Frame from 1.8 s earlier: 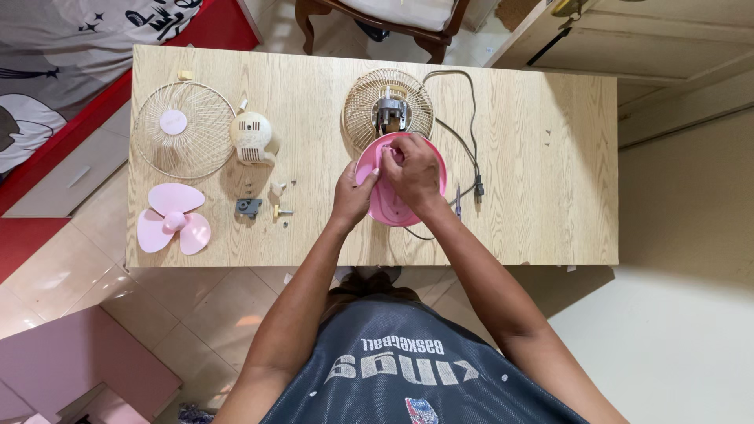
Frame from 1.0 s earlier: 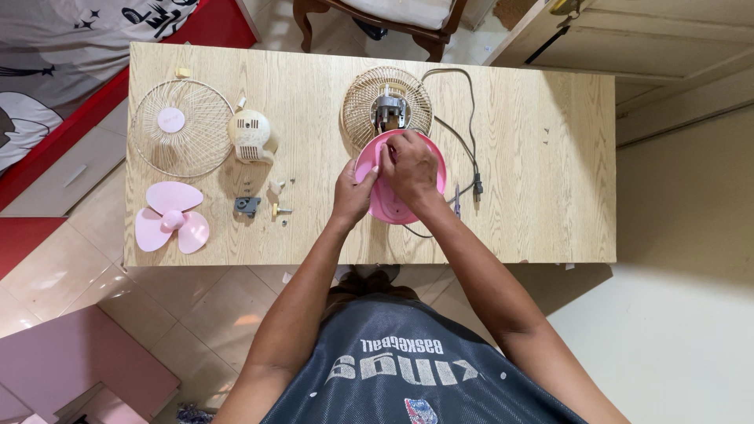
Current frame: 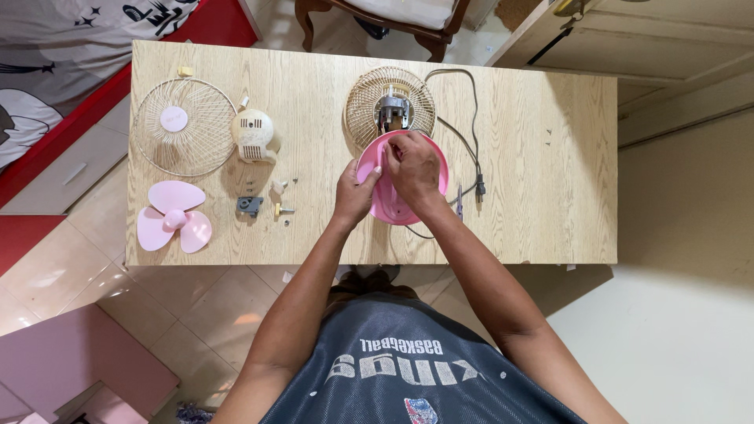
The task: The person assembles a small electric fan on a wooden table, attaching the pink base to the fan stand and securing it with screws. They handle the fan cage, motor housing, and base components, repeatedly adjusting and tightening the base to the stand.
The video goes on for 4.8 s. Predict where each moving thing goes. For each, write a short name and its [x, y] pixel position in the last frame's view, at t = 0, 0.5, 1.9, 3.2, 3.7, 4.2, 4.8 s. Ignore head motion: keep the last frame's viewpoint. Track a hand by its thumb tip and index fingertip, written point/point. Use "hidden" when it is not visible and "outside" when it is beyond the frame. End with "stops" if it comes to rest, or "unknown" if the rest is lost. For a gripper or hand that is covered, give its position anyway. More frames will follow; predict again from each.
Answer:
round pink fan base: [402, 178] [402, 179] [389, 210] [398, 218] stops
fan body with rear cage, motor, stand and cord: [392, 117] [393, 117] [389, 127] [397, 132] stops
small metal screw: hidden hidden hidden [416, 187] [446, 188] [550, 197] [573, 172]
left hand: [378, 167]/[376, 161] [377, 168]/[376, 162] [368, 210]/[366, 204] [411, 188]/[414, 184] [439, 189]/[441, 187] [540, 196]/[535, 195] [569, 172]/[564, 173]
right hand: [386, 145]/[391, 145] [387, 148]/[391, 146] [424, 184]/[422, 180] [424, 189]/[421, 182] [453, 192]/[447, 189] [552, 199]/[544, 198] [571, 174]/[566, 175]

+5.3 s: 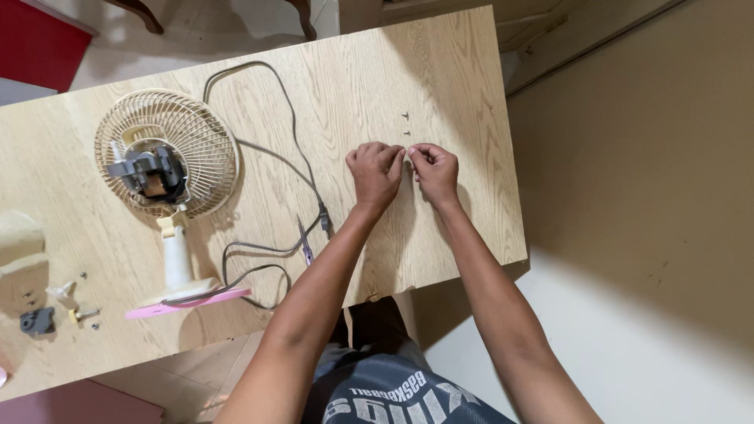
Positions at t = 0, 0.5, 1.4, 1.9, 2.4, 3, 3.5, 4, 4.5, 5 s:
round pink fan base: [188, 304] [188, 304] [188, 304] [188, 304] [188, 304] [195, 297] [209, 283] [212, 290] [208, 318] [201, 338]
left hand: [403, 152]/[401, 149] [403, 148]/[401, 144] [389, 190]/[386, 182] [355, 282]/[350, 268] [241, 336]/[228, 320] [153, 322]/[129, 296] [170, 300]/[156, 279] [168, 308]/[157, 288] [156, 338]/[152, 318] [125, 357]/[135, 333]
right hand: [411, 150]/[408, 151] [411, 142]/[412, 141] [425, 170]/[421, 166] [406, 234]/[401, 229] [327, 276]/[325, 268] [224, 291]/[238, 277] [233, 285]/[248, 276] [235, 292]/[246, 280] [231, 309]/[243, 299] [226, 328]/[231, 310]

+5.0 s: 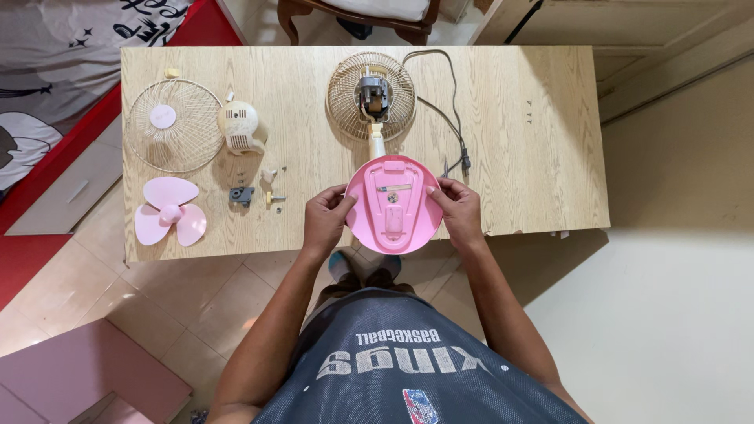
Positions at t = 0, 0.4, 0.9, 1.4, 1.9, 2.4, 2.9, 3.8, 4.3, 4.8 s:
round pink fan base: [394, 205] [396, 205] [425, 199] [471, 197] [499, 190] [501, 175] [490, 183] [515, 169] stops
left hand: [355, 195]/[355, 186] [354, 196]/[355, 188] [385, 186]/[388, 179] [444, 171]/[445, 168] [472, 172]/[472, 161] [474, 168]/[466, 141] [465, 173]/[464, 152] [510, 159]/[499, 145] [512, 157]/[499, 145] [510, 161]/[497, 151]
right hand: [430, 189]/[429, 182] [434, 189]/[433, 182] [471, 185]/[467, 181] [519, 197]/[517, 190] [548, 203]/[551, 196] [552, 199]/[556, 192] [537, 199]/[542, 190] [559, 165]/[562, 162] [549, 160]/[556, 157] [549, 160]/[555, 157]

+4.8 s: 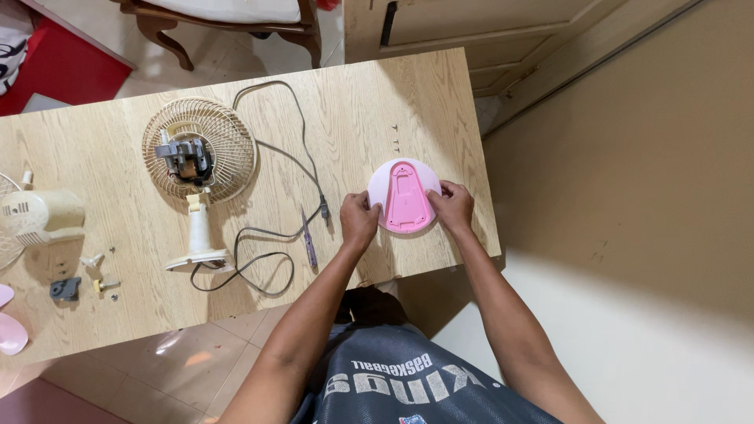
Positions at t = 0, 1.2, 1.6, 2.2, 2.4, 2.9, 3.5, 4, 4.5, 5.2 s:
fan body with rear cage, motor, stand and cord: [192, 172] [192, 172] [192, 172] [192, 172] [192, 172] [187, 169] [171, 173] [167, 176] [161, 178] [172, 173]
left hand: [378, 205]/[367, 192] [350, 237]/[339, 219] [273, 275]/[269, 256] [145, 292]/[135, 275] [158, 282]/[152, 264] [164, 269]/[170, 254] [136, 248]/[155, 243] [131, 231]/[154, 236] [130, 233]/[155, 239] [167, 262]/[177, 250]
right hand: [427, 192]/[440, 183] [426, 187]/[435, 175] [350, 226]/[357, 211] [221, 268]/[231, 251] [217, 263]/[227, 248] [223, 252]/[229, 241] [205, 229]/[211, 231] [198, 212]/[202, 223] [196, 216]/[204, 226] [221, 246]/[223, 235]

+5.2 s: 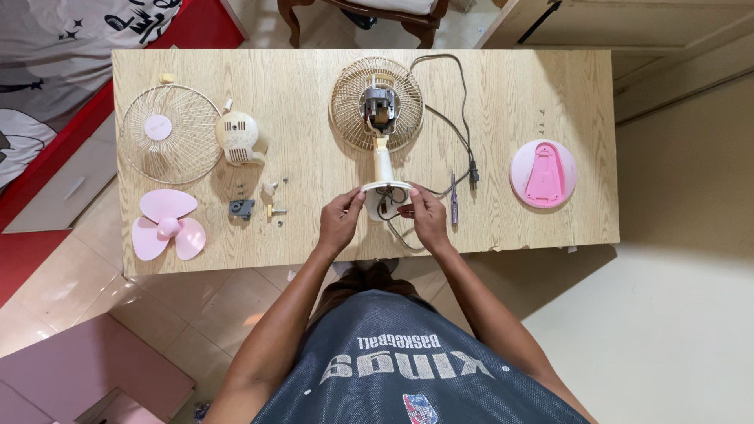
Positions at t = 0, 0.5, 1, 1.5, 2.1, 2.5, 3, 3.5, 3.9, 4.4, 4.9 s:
fan body with rear cage, motor, stand and cord: [379, 119] [382, 119] [383, 117] [383, 123] [382, 127] [386, 125] [388, 124] [389, 113] [391, 99] [393, 105] [398, 141]
left hand: [363, 197]/[362, 190] [363, 198]/[363, 190] [363, 194]/[357, 186] [356, 146]/[341, 140] [356, 118]/[329, 115] [364, 118]/[352, 117] [368, 120]/[346, 115] [367, 111]/[333, 98] [370, 96]/[325, 73] [371, 110]/[324, 76] [373, 149]/[326, 107]
right hand: [414, 190]/[406, 184] [407, 195]/[402, 189] [412, 193]/[409, 185] [425, 154]/[426, 148] [411, 114]/[429, 114] [408, 112]/[433, 111] [407, 114]/[421, 112] [409, 102]/[437, 92] [413, 88]/[444, 69] [417, 98]/[454, 70] [419, 143]/[465, 108]

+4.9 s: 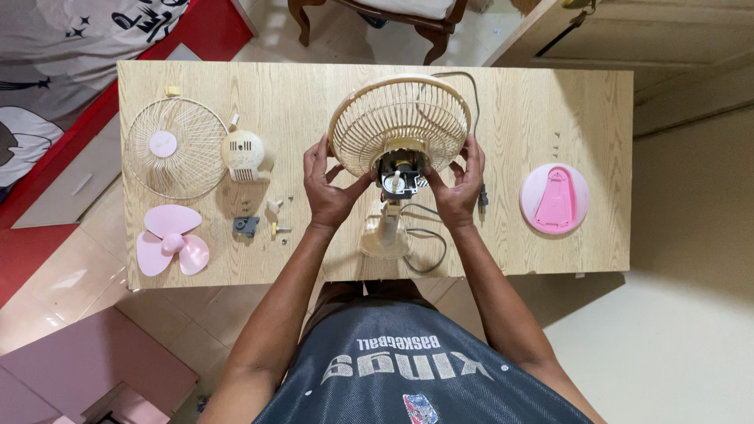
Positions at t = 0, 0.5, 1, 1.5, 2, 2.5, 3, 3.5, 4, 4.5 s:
fan body with rear cage, motor, stand and cord: [401, 168] [392, 224] [391, 227] [392, 218] [396, 169] [393, 170] [389, 176] stops
left hand: [375, 174]/[329, 131] [369, 224]/[332, 184] [370, 229]/[333, 192] [369, 220]/[333, 183] [374, 169]/[332, 131] [372, 171]/[332, 132] [369, 174]/[330, 130] [366, 180]/[320, 148] [360, 190]/[316, 155] [345, 162]/[334, 136]
right hand: [422, 169]/[470, 135] [415, 223]/[457, 190] [409, 237]/[452, 203] [379, 257]/[431, 214] [380, 209]/[427, 161] [412, 176]/[455, 139] [412, 182]/[457, 150] [410, 172]/[453, 133] [410, 164]/[432, 107] [416, 189]/[438, 145]

